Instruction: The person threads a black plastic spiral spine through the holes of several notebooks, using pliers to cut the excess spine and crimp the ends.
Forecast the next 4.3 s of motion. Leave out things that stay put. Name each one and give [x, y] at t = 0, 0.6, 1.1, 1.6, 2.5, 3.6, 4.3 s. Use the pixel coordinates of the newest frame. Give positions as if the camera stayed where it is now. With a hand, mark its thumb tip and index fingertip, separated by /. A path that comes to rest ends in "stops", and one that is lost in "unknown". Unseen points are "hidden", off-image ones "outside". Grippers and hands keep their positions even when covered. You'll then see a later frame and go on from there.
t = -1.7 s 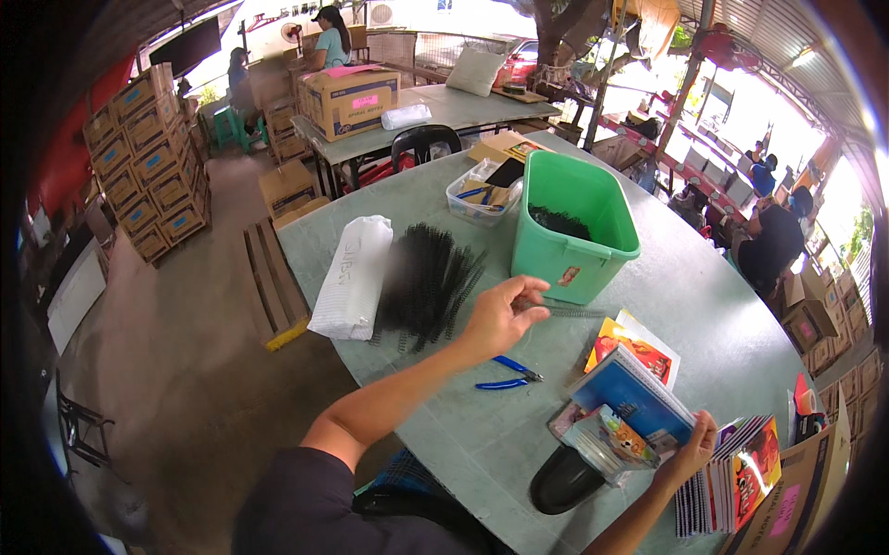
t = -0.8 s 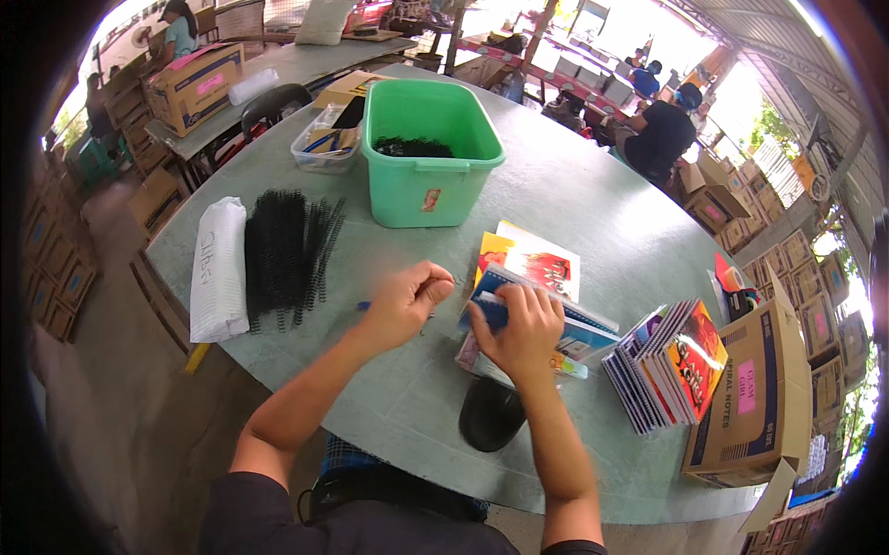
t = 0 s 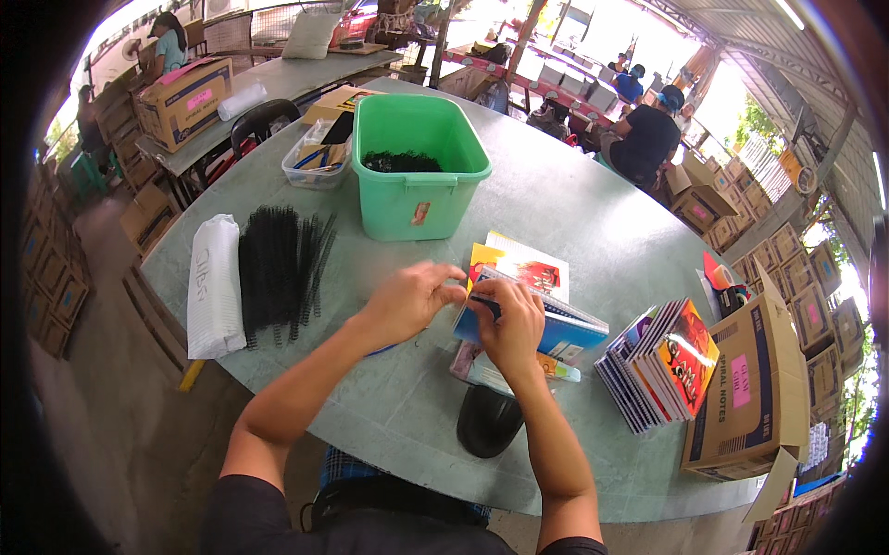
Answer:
black rubber pad: [489, 422] [486, 429] [448, 353] [490, 329] [507, 353] [541, 382] [492, 417]
notebook with blue back and orange front: [533, 326] [536, 333] [522, 324] [531, 326] [535, 326] [527, 324] [512, 319]
black plastic spiral coil: [403, 283] [427, 275] [420, 269] [465, 283] [500, 294] [518, 300] [512, 302]
left hand: [456, 303]/[449, 288] [489, 410]/[482, 387] [423, 322]/[448, 299] [448, 306]/[466, 270] [494, 326]/[518, 307] [530, 367]/[553, 349] [577, 353]/[580, 343]
right hand: [476, 304]/[483, 291] [493, 311]/[503, 298] [513, 316]/[518, 309] [522, 328]/[522, 316] [559, 339]/[560, 331] [576, 336]/[558, 320] [554, 346]/[549, 346]

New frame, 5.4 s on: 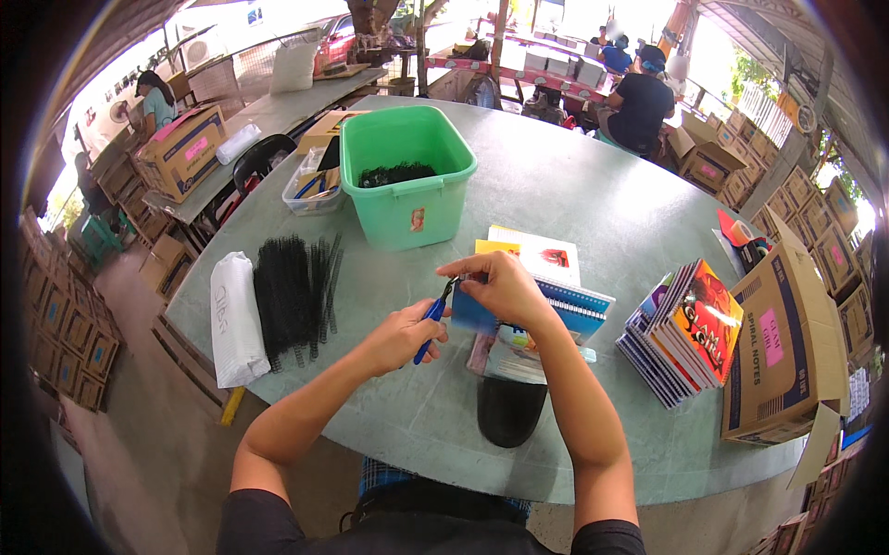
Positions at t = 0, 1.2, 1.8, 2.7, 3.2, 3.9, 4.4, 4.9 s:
blue-handled cutting pliers: [435, 316] [410, 328] [418, 336] stops
notebook with blue back and orange front: [507, 312] [516, 303] [732, 293] [712, 315] stops
notebook with blue back and orange front: [565, 308] [565, 308] [565, 308] [565, 308] [532, 305] [548, 315] [544, 311] [537, 307]
black plastic spiral coil: [504, 287] [517, 274] [763, 338] hidden hidden hidden hidden hidden
black plastic spiral coil: hidden hidden hidden hidden [342, 268] [419, 292] [412, 290] [409, 289]
left hand: [438, 329]/[447, 319] [418, 342]/[411, 315] [420, 348]/[413, 316] [465, 340]/[452, 303] [352, 313]/[339, 304] [446, 292]/[447, 280] [461, 299]/[457, 287] [459, 295]/[451, 281]
right hand: [470, 288]/[445, 269] [511, 277]/[521, 229] [759, 333]/[752, 314] [661, 313]/[672, 290] [599, 292]/[593, 297] [466, 298]/[486, 289] [466, 302]/[479, 296] [470, 304]/[474, 287]

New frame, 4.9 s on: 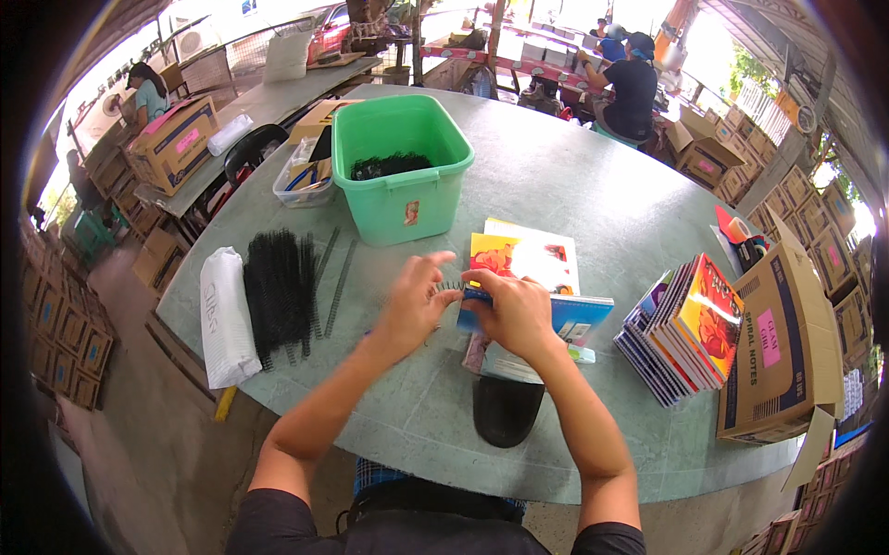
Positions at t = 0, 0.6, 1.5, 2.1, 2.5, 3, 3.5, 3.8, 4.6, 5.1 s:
black rubber pad: [506, 411] [506, 411] [506, 411] [495, 400] [491, 396] [459, 356] [470, 338] [459, 365] [459, 365] [455, 377]
black plastic spiral coil: [403, 287] [407, 281] [398, 278] [419, 279] [417, 274] [435, 280] [425, 271] [426, 293] [409, 288] [415, 291]
left hand: [454, 293]/[446, 279] [446, 289]/[444, 277] [448, 296]/[443, 278] [486, 395]/[485, 364] [478, 379]/[476, 350] [446, 325]/[466, 300] [454, 324]/[452, 303] [449, 311]/[444, 295] [471, 293]/[460, 285] [464, 363]/[460, 335]
right hand: [466, 303]/[470, 284] [475, 289]/[479, 279] [464, 294]/[469, 281] [527, 305]/[533, 297] [481, 285]/[488, 273] [528, 312]/[529, 301] [526, 308]/[523, 291] [480, 312]/[487, 294] [479, 298]/[489, 292] [474, 297]/[487, 294]

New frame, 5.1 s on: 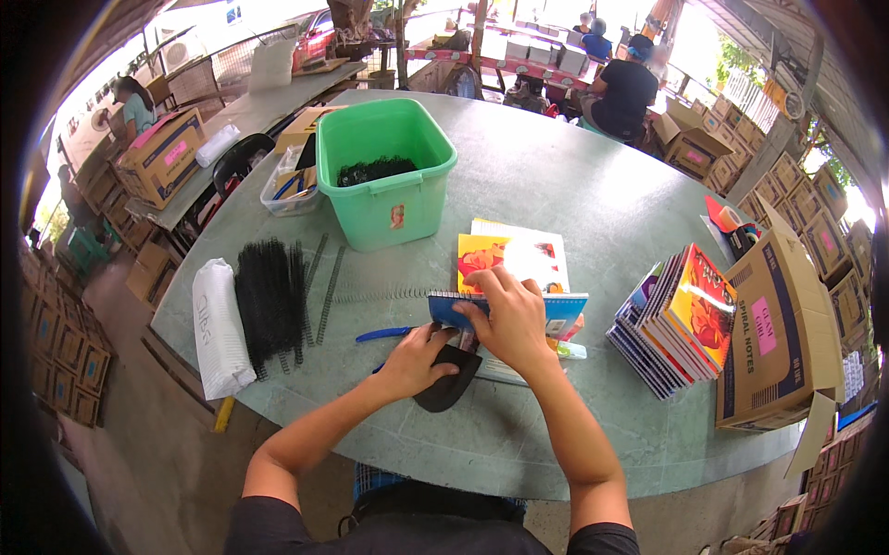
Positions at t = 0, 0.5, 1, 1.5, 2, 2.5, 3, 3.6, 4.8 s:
black rubber pad: [447, 379] [441, 332] [458, 287] [471, 278] [496, 333] [511, 362] [535, 384] [516, 394] [516, 394]
notebook with blue back and orange front: [506, 312] [502, 308] [513, 311] [523, 315] [527, 316] [516, 311] stops
black plastic spiral coil: [403, 294] [425, 269] [461, 278] [497, 294] [470, 287] [480, 286] [481, 299] [478, 300] [476, 289]
left hand: [457, 364]/[451, 336] [430, 318]/[439, 279] [436, 291]/[452, 256] [453, 286]/[472, 250] [481, 323]/[510, 296] [499, 337]/[528, 311] [526, 372]/[546, 343] [540, 322]/[541, 301] [546, 314]/[541, 302]
right hand: [462, 298]/[475, 295] [497, 298]/[499, 295] [535, 312]/[535, 302] [557, 318]/[552, 313] [555, 317]/[551, 312] [563, 312]/[553, 306] [581, 315]/[557, 299] [547, 328]/[556, 303] [561, 305]/[551, 305]

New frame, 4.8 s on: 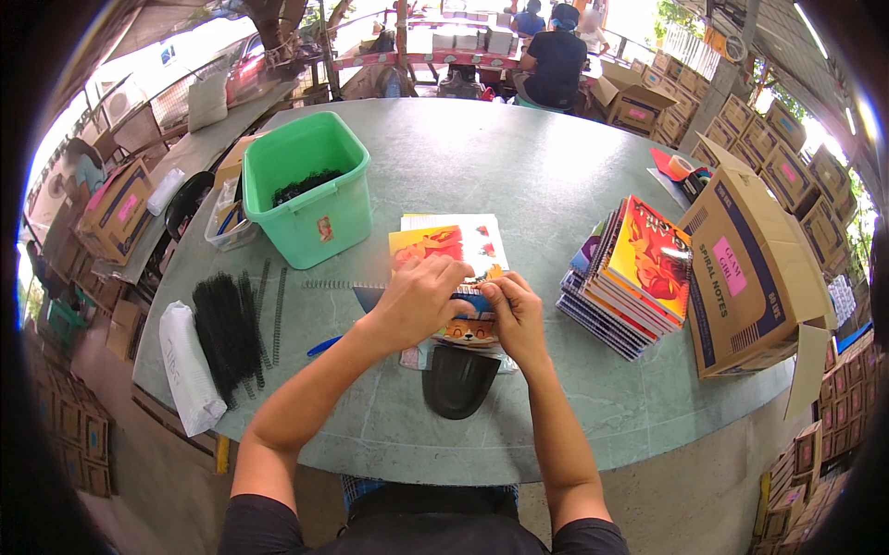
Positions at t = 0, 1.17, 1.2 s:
right hand: [485, 285]/[479, 287] [479, 303]/[483, 294] [479, 302]/[483, 294]

